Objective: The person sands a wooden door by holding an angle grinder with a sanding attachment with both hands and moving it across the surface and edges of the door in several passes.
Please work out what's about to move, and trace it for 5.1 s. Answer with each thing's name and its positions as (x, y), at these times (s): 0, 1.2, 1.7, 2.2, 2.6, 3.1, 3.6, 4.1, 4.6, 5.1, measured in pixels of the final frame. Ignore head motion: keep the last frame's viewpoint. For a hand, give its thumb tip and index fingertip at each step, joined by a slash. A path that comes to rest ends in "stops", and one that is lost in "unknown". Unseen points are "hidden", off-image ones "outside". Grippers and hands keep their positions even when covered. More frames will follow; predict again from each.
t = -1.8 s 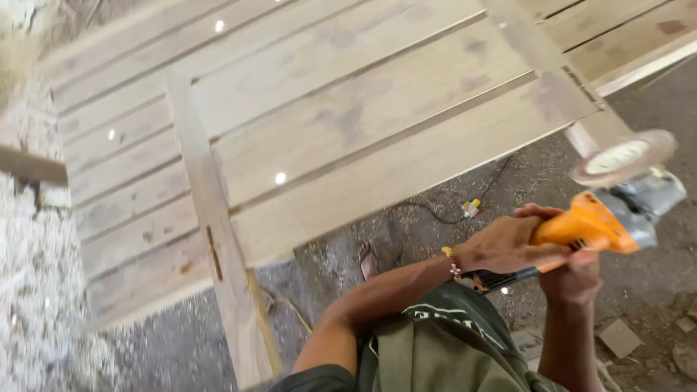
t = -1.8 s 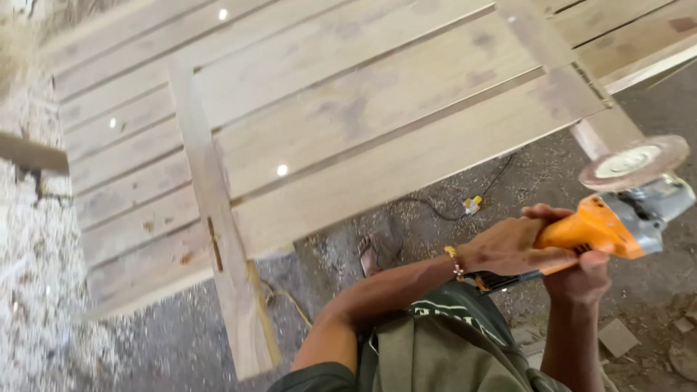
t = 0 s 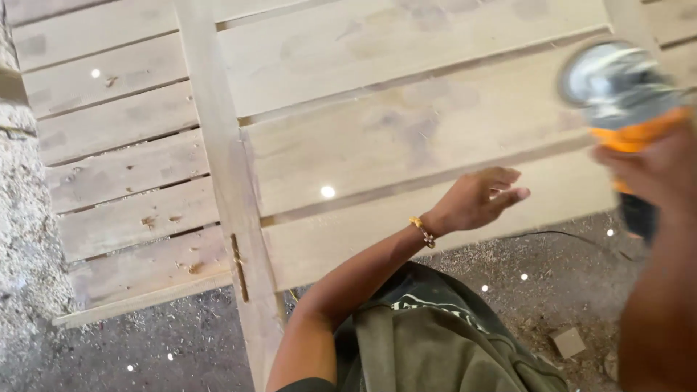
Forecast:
orange and black angle grinder: (638, 136) (381, 100) (371, 93) (507, 60) (505, 56) (461, 57) (513, 58) (514, 80) (485, 80) (606, 73)
left hand: (527, 200)/(521, 178) (364, 75)/(387, 88) (356, 72)/(378, 87) (506, 29)/(510, 61) (515, 18)/(513, 57) (459, 26)/(472, 48) (510, 28)/(518, 55) (518, 47)/(526, 75) (483, 55)/(494, 72) (616, 35)/(606, 78)
right hand: (616, 154)/(657, 126) (379, 107)/(391, 96) (368, 99)/(384, 79) (503, 62)/(523, 49) (493, 70)/(525, 43) (461, 65)/(474, 56) (514, 54)/(532, 45) (513, 91)/(536, 69) (484, 85)/(508, 66) (582, 77)/(620, 59)

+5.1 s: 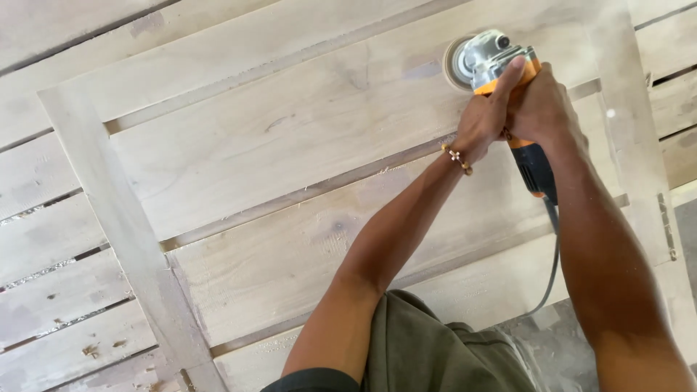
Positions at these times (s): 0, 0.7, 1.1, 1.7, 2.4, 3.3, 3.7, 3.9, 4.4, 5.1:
orange and black angle grinder: (512, 100) (455, 95) (503, 100) (423, 131) (446, 136) (512, 120) (413, 147) (439, 141) (579, 115) (401, 138)
left hand: (514, 63)/(516, 97) (443, 70)/(464, 90) (501, 70)/(503, 102) (413, 111)/(431, 116) (439, 111)/(454, 122) (514, 93)/(521, 108) (402, 130)/(419, 125) (422, 130)/(435, 124) (591, 82)/(578, 127) (380, 130)/(399, 119)
right hand: (487, 110)/(525, 83) (454, 109)/(474, 79) (481, 113)/(517, 86) (409, 136)/(434, 112) (432, 146)/(456, 122) (501, 127)/(530, 105) (413, 151)/(431, 126) (435, 153)/(456, 122) (558, 123)/(594, 104) (402, 156)/(417, 117)

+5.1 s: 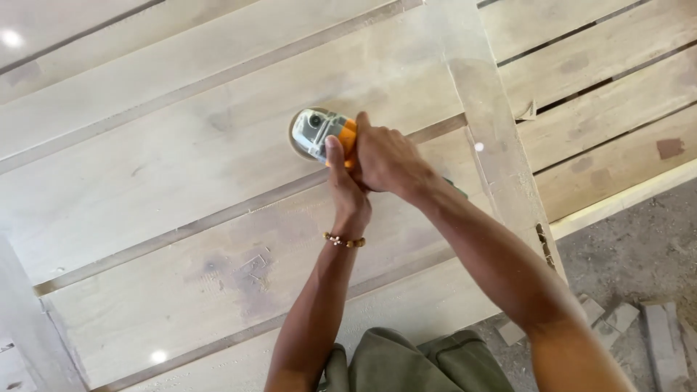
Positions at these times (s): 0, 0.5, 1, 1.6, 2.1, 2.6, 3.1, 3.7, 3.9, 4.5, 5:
orange and black angle grinder: (352, 149) (487, 96) (321, 119) (417, 109) (423, 101) (334, 108) (449, 77) (223, 109) (281, 91) (471, 40) (377, 87)
left hand: (327, 143)/(352, 129) (488, 62)/(494, 101) (295, 103)/(337, 104) (404, 88)/(426, 94) (400, 71)/(428, 86) (311, 93)/(346, 84) (440, 38)/(459, 74) (189, 95)/(242, 85) (247, 72)/(298, 69) outside/(481, 34) (357, 68)/(383, 70)
right hand: (354, 168)/(367, 128) (462, 107)/(499, 81) (313, 132)/(334, 99) (414, 113)/(434, 89) (419, 114)/(435, 83) (335, 122)/(350, 84) (434, 84)/(462, 59) (220, 121)/(244, 72) (277, 104)/(298, 65) (456, 44)/(488, 23) (374, 105)/(399, 48)

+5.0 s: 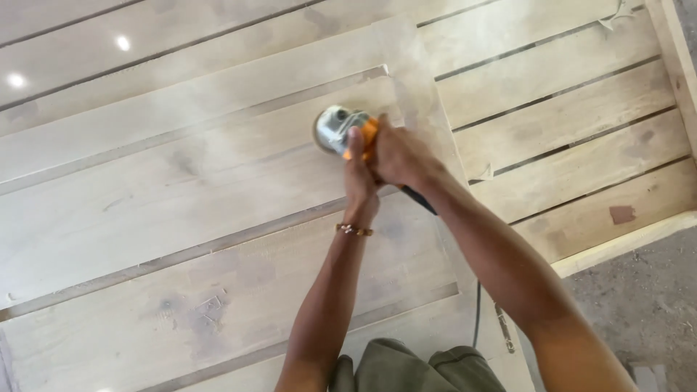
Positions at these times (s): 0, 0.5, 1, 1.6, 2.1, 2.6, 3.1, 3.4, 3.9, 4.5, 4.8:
orange and black angle grinder: (368, 148) (444, 91) (429, 111) (457, 119) (454, 125) (456, 130) (465, 139) (443, 127) (440, 126) (435, 108) (408, 116)
left hand: (350, 134)/(373, 133) (432, 65)/(449, 92) (415, 91)/(429, 92) (448, 102)/(456, 94) (447, 113)/(460, 111) (449, 118)/(463, 114) (456, 131)/(467, 129) (434, 118)/(443, 111) (432, 112)/(446, 107) (426, 76)/(445, 82) (398, 94)/(419, 99)
right hand: (366, 163)/(386, 117) (429, 95)/(450, 81) (426, 129)/(441, 96) (457, 138)/(470, 103) (451, 151)/(467, 115) (457, 151)/(471, 119) (457, 160)/(477, 128) (445, 151)/(456, 116) (435, 146)/(451, 104) (431, 113)/(441, 78) (410, 130)/(421, 95)

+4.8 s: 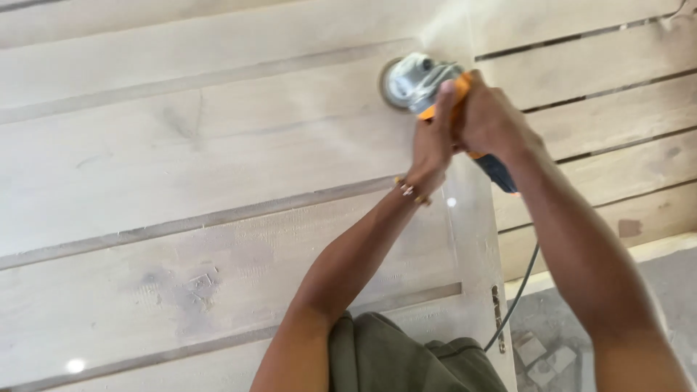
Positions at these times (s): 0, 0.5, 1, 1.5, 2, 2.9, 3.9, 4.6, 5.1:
orange and black angle grinder: (449, 109) (482, 107) (482, 142) (334, 186) (84, 257) (517, 133) (106, 180) (427, 124) (540, 188)
left hand: (449, 83)/(461, 92) (483, 80)/(488, 106) (485, 118)/(492, 138) (310, 171)/(343, 162) (28, 264)/(96, 229) (527, 108)/(520, 142) (47, 181)/(119, 152) (382, 140)/(402, 158) (495, 249)/(485, 256)
right hand: (449, 124)/(467, 88) (456, 119)/(485, 91) (461, 161)/(489, 127) (320, 210)/(343, 168) (90, 269)/(87, 229) (505, 142)/(531, 118) (96, 201)/(117, 142) (414, 142)/(447, 107) (522, 192)/(534, 171)

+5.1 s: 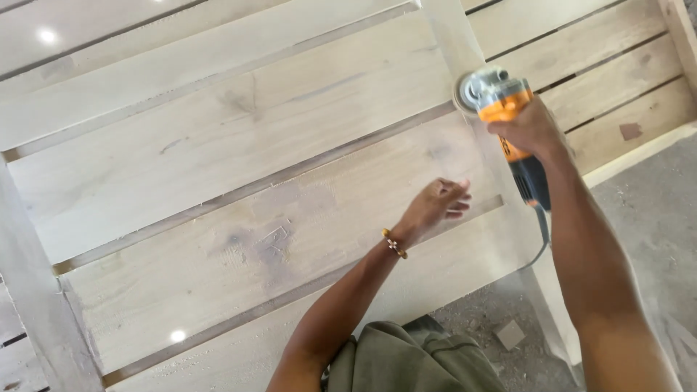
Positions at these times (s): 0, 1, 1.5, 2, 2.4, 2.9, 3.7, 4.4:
orange and black angle grinder: (507, 120) (332, 195) (476, 147) (393, 189) (513, 152) (493, 167) (481, 211) (533, 161)
left hand: (463, 181)/(461, 193) (313, 188)/(339, 177) (477, 129)/(485, 152) (380, 185)/(394, 174) (520, 127)/(523, 151) (492, 153)/(488, 152) (481, 205)/(477, 194) (535, 146)/(533, 148)
right hand: (490, 126)/(501, 104) (333, 215)/(348, 176) (463, 145)/(481, 131) (389, 202)/(401, 176) (501, 154)/(527, 139) (492, 175)/(511, 149) (482, 228)/(493, 199) (524, 179)/(544, 152)

